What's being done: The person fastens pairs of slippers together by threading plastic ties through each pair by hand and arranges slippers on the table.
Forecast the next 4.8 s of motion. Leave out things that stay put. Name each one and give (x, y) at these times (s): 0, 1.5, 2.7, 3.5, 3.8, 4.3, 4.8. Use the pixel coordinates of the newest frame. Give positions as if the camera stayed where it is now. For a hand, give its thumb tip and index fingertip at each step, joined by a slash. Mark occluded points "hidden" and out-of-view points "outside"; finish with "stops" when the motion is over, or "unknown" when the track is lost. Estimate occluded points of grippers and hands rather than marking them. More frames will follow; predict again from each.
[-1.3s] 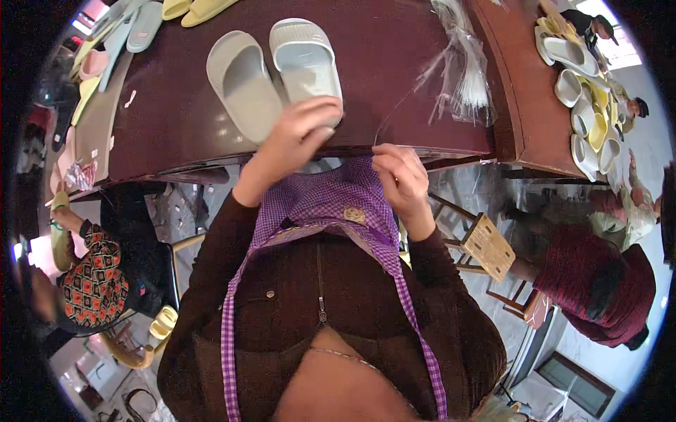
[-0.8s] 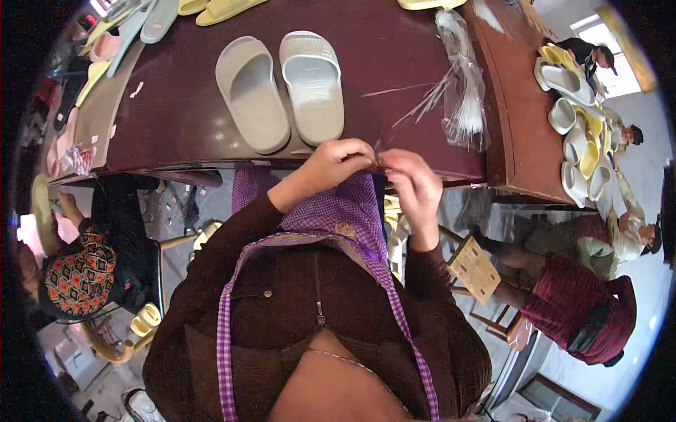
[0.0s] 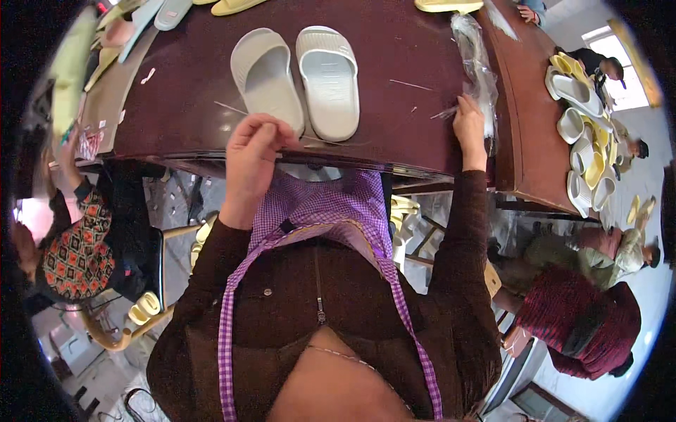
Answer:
grey slipper: (267, 82) (267, 82) (263, 84) (243, 81) (233, 83) (265, 130) (255, 145)
grey slipper: (328, 83) (328, 83) (328, 83) (328, 83) (319, 82) (332, 111) (320, 119)
thin clear plastic tie: (264, 120) (349, 149) (316, 64) (281, 29) (290, 22) (307, 39) (305, 44)
left hand: (271, 127)/(276, 122) (325, 165)/(323, 160) (297, 71)/(296, 69) (293, 75)/(298, 66) (284, 57)/(285, 41) (299, 47)/(299, 46) (300, 46)/(302, 45)
right hand: (463, 107)/(462, 97) (368, 121)/(373, 126) (356, 32)/(365, 37) (276, 29)/(275, 29) (297, 21)/(295, 22) (311, 35)/(307, 35) (316, 39)/(312, 36)

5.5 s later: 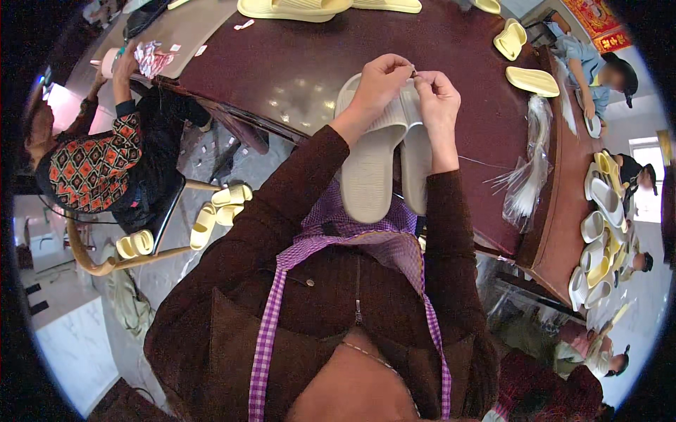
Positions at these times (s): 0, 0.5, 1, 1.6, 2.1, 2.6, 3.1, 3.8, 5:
grey slipper: (370, 150) (369, 155) (367, 148) (371, 153) (430, 164) (586, 219) (582, 212) stops
grey slipper: (416, 150) (415, 154) (413, 149) (429, 141) (451, 160) (604, 223) (597, 228) stops
yellow slipper: (277, 7) (277, 7) (277, 7) (277, 7) (277, 7) (277, 7) (277, 7) (277, 9) (423, 88)
yellow slipper: (315, 7) (315, 7) (315, 7) (315, 7) (315, 7) (315, 7) (315, 7) (298, 22) (443, 135)
yellow slipper: (387, 5) (387, 5) (387, 5) (387, 5) (385, 1) outside outside (447, 100) (508, 134)
left hand: (410, 69)/(412, 69) (411, 73)/(411, 72) (413, 77)/(415, 79) (399, 69)/(406, 4) unknown
right hand: (418, 78)/(416, 76) (418, 82)/(415, 80) (420, 79)/(419, 79) (412, 143)/(423, 143) (472, 150)/(474, 135) (594, 186)/(597, 181) (399, 9)/(403, 5) (459, 99)/(463, 105) (460, 162)/(468, 151)

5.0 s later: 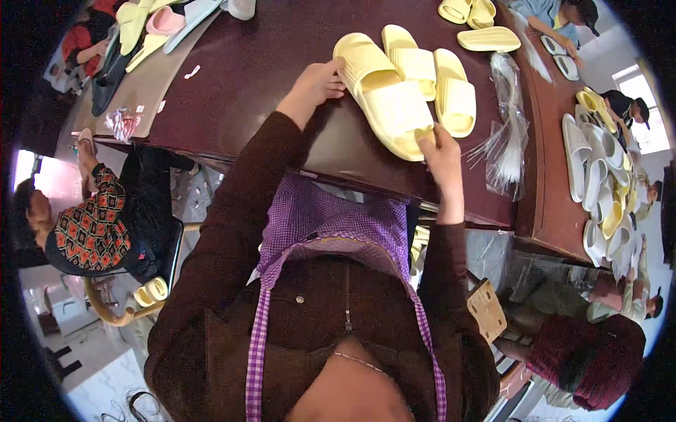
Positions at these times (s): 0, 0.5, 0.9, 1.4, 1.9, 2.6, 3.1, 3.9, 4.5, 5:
yellow slipper: (370, 76) (396, 80) (299, 59) (313, 109) (301, 100) stops
yellow slipper: (397, 114) (428, 126) (429, 146) (364, 124) (364, 124) (364, 124) (364, 124) (364, 123) (370, 122) (370, 122)
thin clear plastic tie: hidden hidden hidden hidden (438, 144) (436, 155) (440, 180) (355, 175) (368, 102) (355, 93)
left hand: (345, 60)/(346, 69) (363, 42)/(367, 51) (263, 19)/(271, 22) (302, 50)/(299, 47) (314, 136)/(317, 119) (324, 154)/(327, 137) (418, 188)/(432, 173) (333, 192)/(330, 187) (343, 121)/(340, 119) (334, 110)/(329, 107)
right hand: (424, 136)/(432, 124) (451, 141)/(453, 126) (482, 164)/(483, 149) (415, 52)/(422, 39) (454, 177)/(454, 171) (458, 157)/(456, 151) (445, 211)/(450, 210) (384, 150)/(386, 143) (394, 92)/(397, 93) (384, 64)/(391, 67)

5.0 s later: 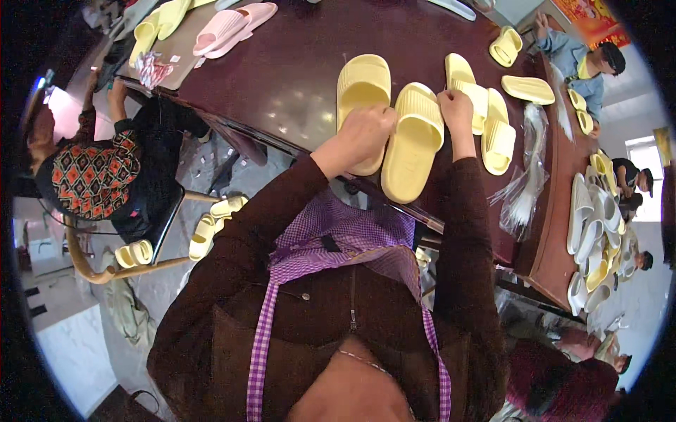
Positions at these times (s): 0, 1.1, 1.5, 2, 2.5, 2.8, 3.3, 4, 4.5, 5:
yellow slipper: (362, 108) (364, 113) (373, 117) (365, 153) (366, 155) (366, 155) (365, 158) (366, 156) (364, 155) (364, 150)
yellow slipper: (413, 142) (413, 142) (416, 139) (404, 166) (404, 168) (403, 169) (403, 170) (403, 172) (400, 172) (410, 171)
thin clear plastic tie: (407, 112) (392, 64) (421, 65) (430, 86) (433, 92) (429, 90) (428, 93) (427, 94) (425, 93) (420, 95)
left hand: (389, 125)/(385, 120) (384, 120)/(387, 114) (387, 108)/(394, 95) (426, 87)/(424, 87) (425, 90)/(425, 88) (424, 88)/(424, 87) (424, 90)/(426, 92) (424, 90)/(426, 94) (421, 90)/(420, 93) (383, 69)/(380, 57)
right hand: (439, 91)/(443, 94) (386, 55)/(384, 56) (424, 57)/(421, 56) (434, 86)/(430, 84) (441, 90)/(438, 87) (433, 92)/(430, 87) (431, 95)/(429, 91) (430, 96)/(430, 93) (428, 98)/(427, 96) (454, 128)/(457, 120)

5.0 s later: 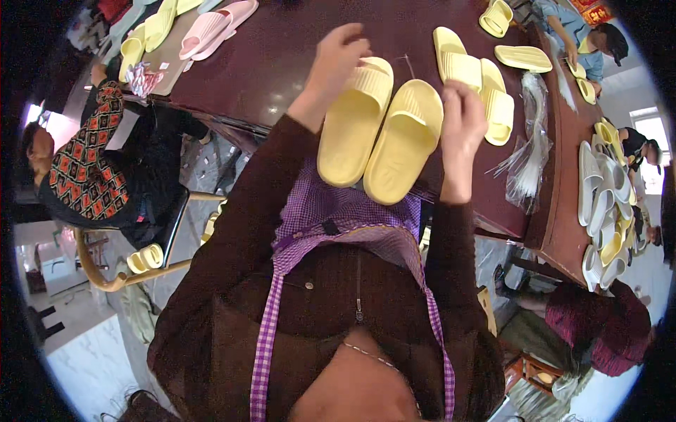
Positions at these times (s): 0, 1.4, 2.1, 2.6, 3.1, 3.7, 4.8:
yellow slipper: (354, 123) (579, 209) (580, 206) (586, 209) stops
yellow slipper: (404, 141) (601, 214) (601, 208) stops
pink slipper: (205, 35) (205, 35) (205, 35) (205, 35) (233, 39) (360, 69) (415, 93)
pink slipper: (235, 17) (235, 17) (235, 17) (235, 17) (275, 5) (396, 127) (475, 92)
left hand: (366, 44)/(363, 34) (314, 97)/(315, 89) (315, 99)/(316, 95) (226, 55)/(233, 59) (213, 67)/(216, 61) (334, 32)/(346, 24) (373, 104)/(377, 102)
right hand: (444, 93)/(447, 85) (576, 203)/(579, 191) (590, 224)/(595, 218) (564, 211)/(572, 202) (459, 168)/(460, 157) (422, 45)/(417, 33) (506, 100)/(497, 97)

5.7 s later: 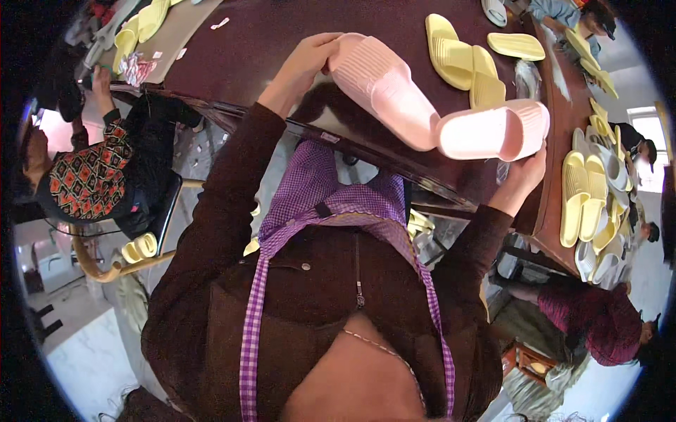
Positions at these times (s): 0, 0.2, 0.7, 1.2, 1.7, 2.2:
pink slipper: (382, 90) (378, 102) (376, 111) (428, 120) (492, 155) (489, 151)
pink slipper: (492, 132) (471, 132) (427, 120) (448, 125) (434, 107) (427, 109)
left hand: (338, 45)/(347, 38) (354, 41)/(363, 38) (364, 50)/(367, 50) (343, 64)/(344, 59) (319, 76)/(324, 69) (318, 75)/(324, 70)
right hand: (542, 138)/(535, 127) (519, 114)/(509, 106) (450, 104)/(453, 101) (442, 106)/(445, 98) (459, 130)/(462, 114) (486, 160)/(486, 134)

